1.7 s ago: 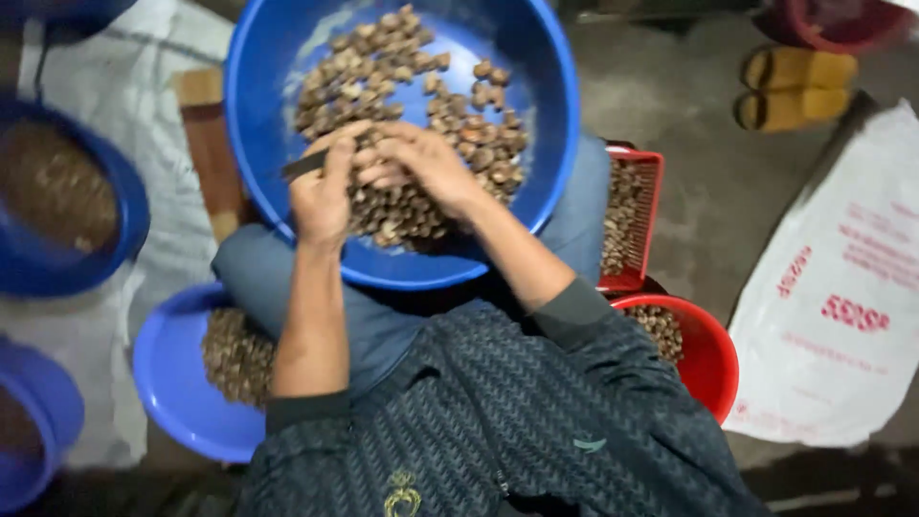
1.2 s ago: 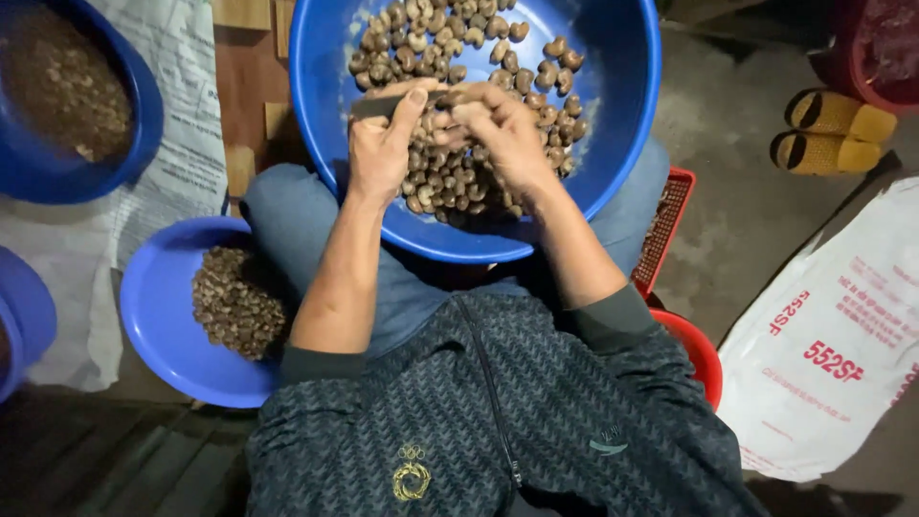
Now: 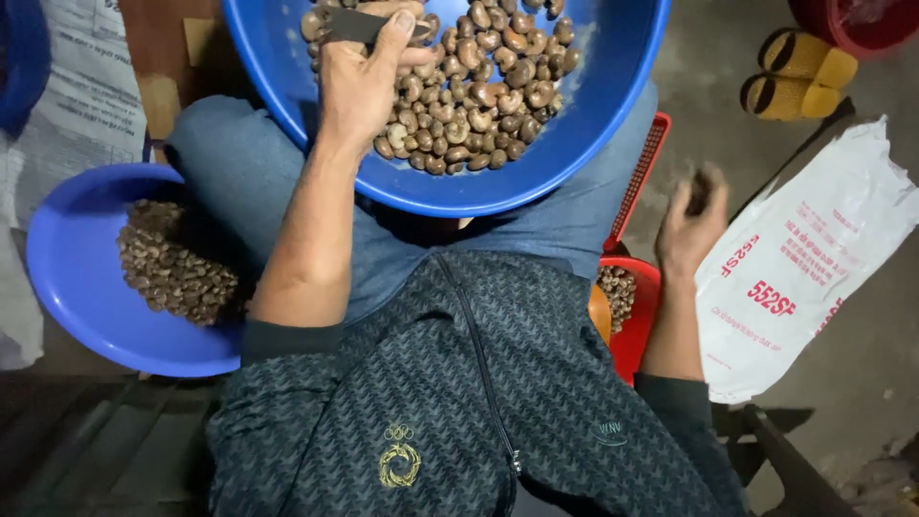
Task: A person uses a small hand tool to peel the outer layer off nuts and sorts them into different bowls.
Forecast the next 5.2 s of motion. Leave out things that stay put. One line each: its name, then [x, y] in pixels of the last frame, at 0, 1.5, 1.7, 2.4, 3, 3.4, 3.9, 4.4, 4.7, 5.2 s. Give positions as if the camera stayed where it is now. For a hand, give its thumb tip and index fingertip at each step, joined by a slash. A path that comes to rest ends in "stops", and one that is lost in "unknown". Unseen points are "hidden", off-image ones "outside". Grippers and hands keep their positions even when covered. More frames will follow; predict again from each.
small dark peeling knife: [362, 27] [379, 30] [377, 34] [377, 41] [379, 35] [377, 39] [386, 44] [374, 37] stops
brown cashew nut: hidden [457, 29] [451, 35] [446, 40] [444, 32] [445, 18] [448, 33] [442, 29] [439, 37] [447, 32]
left hand: [403, 24]/[412, 3] [423, 32]/[433, 12] [422, 35]/[432, 16] [427, 42]/[436, 23] [420, 32]/[428, 11] [424, 39]/[428, 4] [431, 44]/[442, 25] [423, 36]/[430, 16] stops
right hand: [678, 188]/[700, 172] [428, 53]/[445, 11] [424, 56]/[450, 23] [423, 57]/[456, 30] [429, 54]/[454, 36] [450, 36]/[436, 13] [444, 50]/outside [436, 59]/outside [433, 65]/[440, 2] [438, 56]/[450, 2]

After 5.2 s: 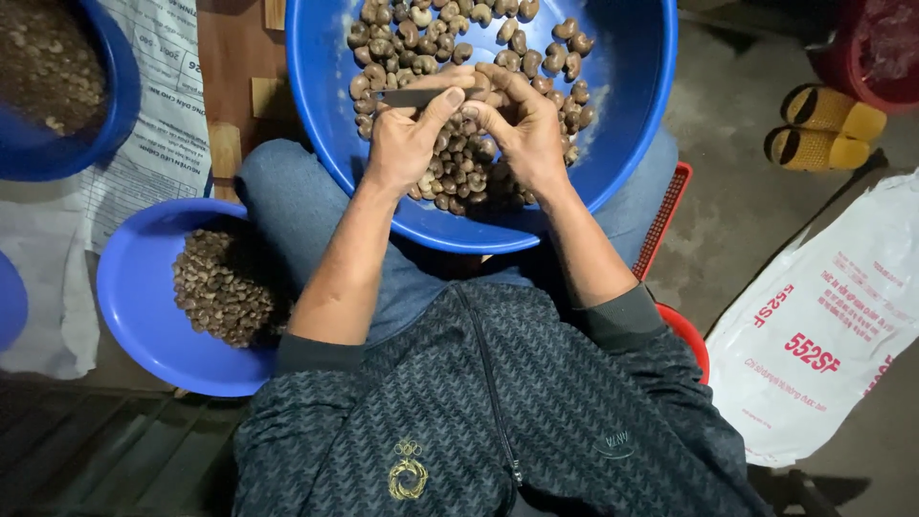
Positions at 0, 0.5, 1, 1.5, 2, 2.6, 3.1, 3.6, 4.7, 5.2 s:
brown cashew nut: [478, 92] [485, 85] [477, 95] [615, 130] hidden hidden hidden hidden hidden hidden
left hand: [456, 100]/[466, 83] [454, 99]/[462, 81] [454, 98]/[462, 83] [444, 88]/[449, 71] [455, 92]/[466, 75] [449, 93]/[457, 79] [449, 93]/[457, 80] [462, 102]/[476, 82] stops
right hand: [469, 112]/[482, 67] [470, 111]/[486, 68] [465, 119]/[484, 66] [605, 138]/[640, 100] [649, 315]/[654, 314] [670, 165]/[689, 136] [501, 115]/[495, 84] [491, 99]/[473, 81] [481, 118]/[488, 80] [488, 111]/[495, 66]

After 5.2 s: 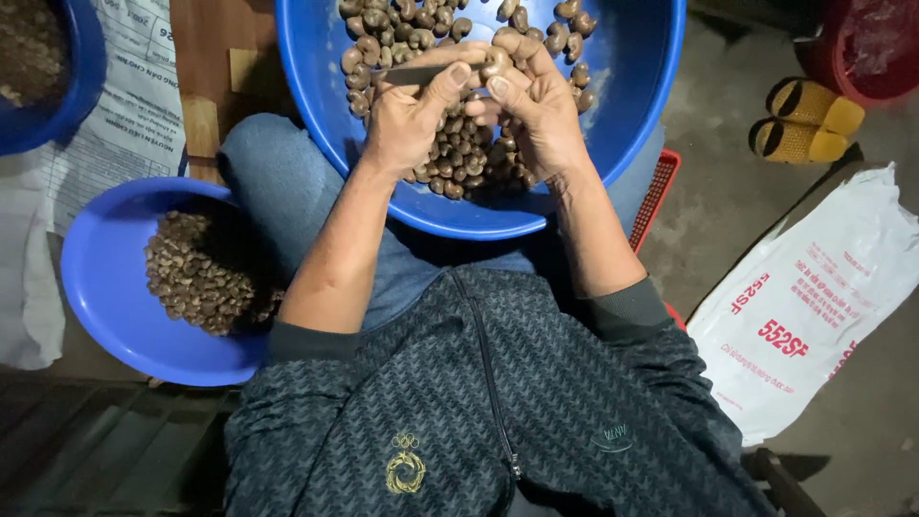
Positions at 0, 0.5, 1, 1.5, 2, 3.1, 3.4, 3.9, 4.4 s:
small dark peeling knife: [419, 75] [416, 76] [422, 73] [439, 91] [430, 80] [412, 77] [416, 80] [406, 67] [414, 71]
brown cashew nut: [492, 63] [487, 66] [483, 69] [487, 80] [480, 73] [495, 61] [498, 58] [542, 69] hidden
left hand: [466, 77]/[480, 56] [463, 73]/[476, 54] [464, 74]/[471, 51] [475, 87]/[483, 63] [469, 80]/[474, 55] [464, 75]/[477, 57] [471, 78]/[480, 56] [448, 62]/[455, 44] [451, 72]/[457, 53]
right hand: [493, 86]/[500, 38] [484, 89]/[497, 39] [473, 87]/[486, 53] [469, 92]/[486, 48] [464, 94]/[482, 48] [494, 84]/[491, 38] [493, 86]/[491, 36] [550, 85]/[556, 57] [638, 265]/[638, 262]

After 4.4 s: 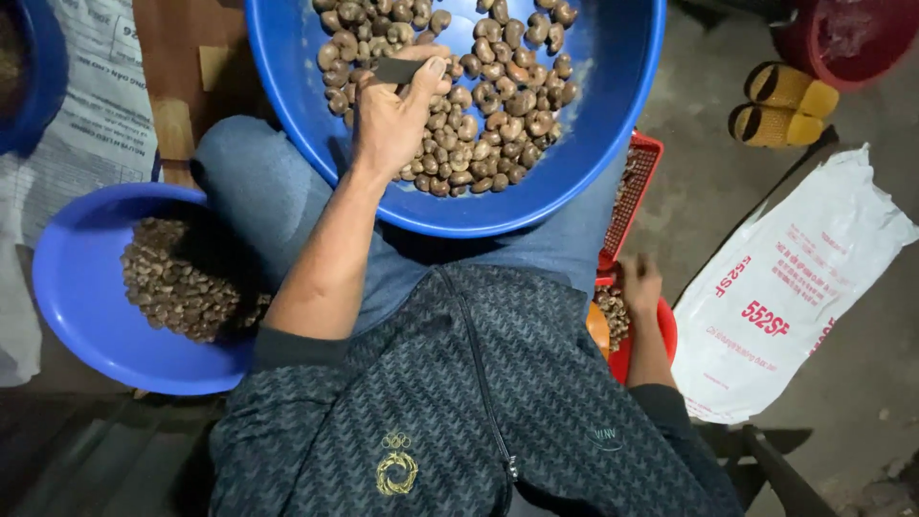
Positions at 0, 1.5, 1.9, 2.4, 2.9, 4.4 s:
left hand: [437, 69]/[442, 50] [418, 59]/[430, 42] [426, 62]/[435, 41] [427, 65]/[437, 44] stops
right hand: [627, 258]/[627, 255] [456, 70]/[451, 50] [473, 58]/[458, 38] [454, 82]/[461, 56] [462, 73]/[457, 40] [445, 86]/[458, 49]

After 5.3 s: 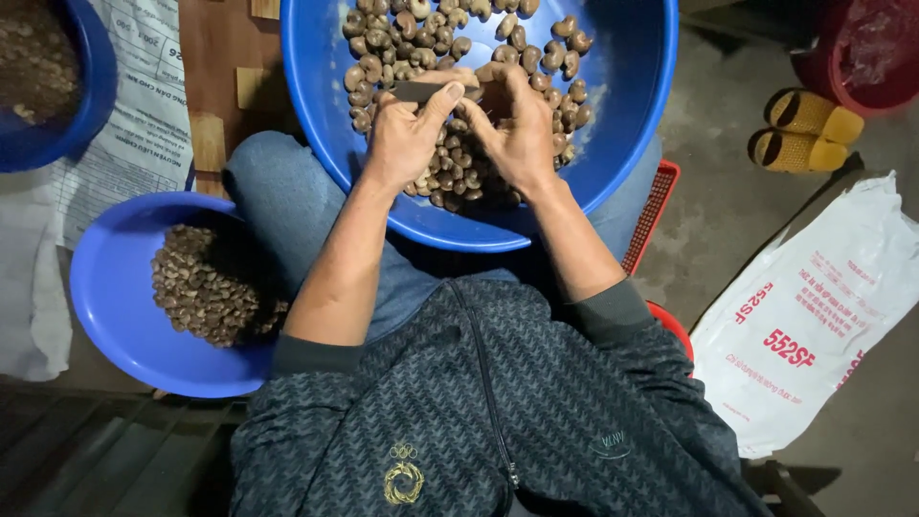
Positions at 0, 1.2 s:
right hand: [461, 102]/[483, 66] [482, 86]/[468, 85]

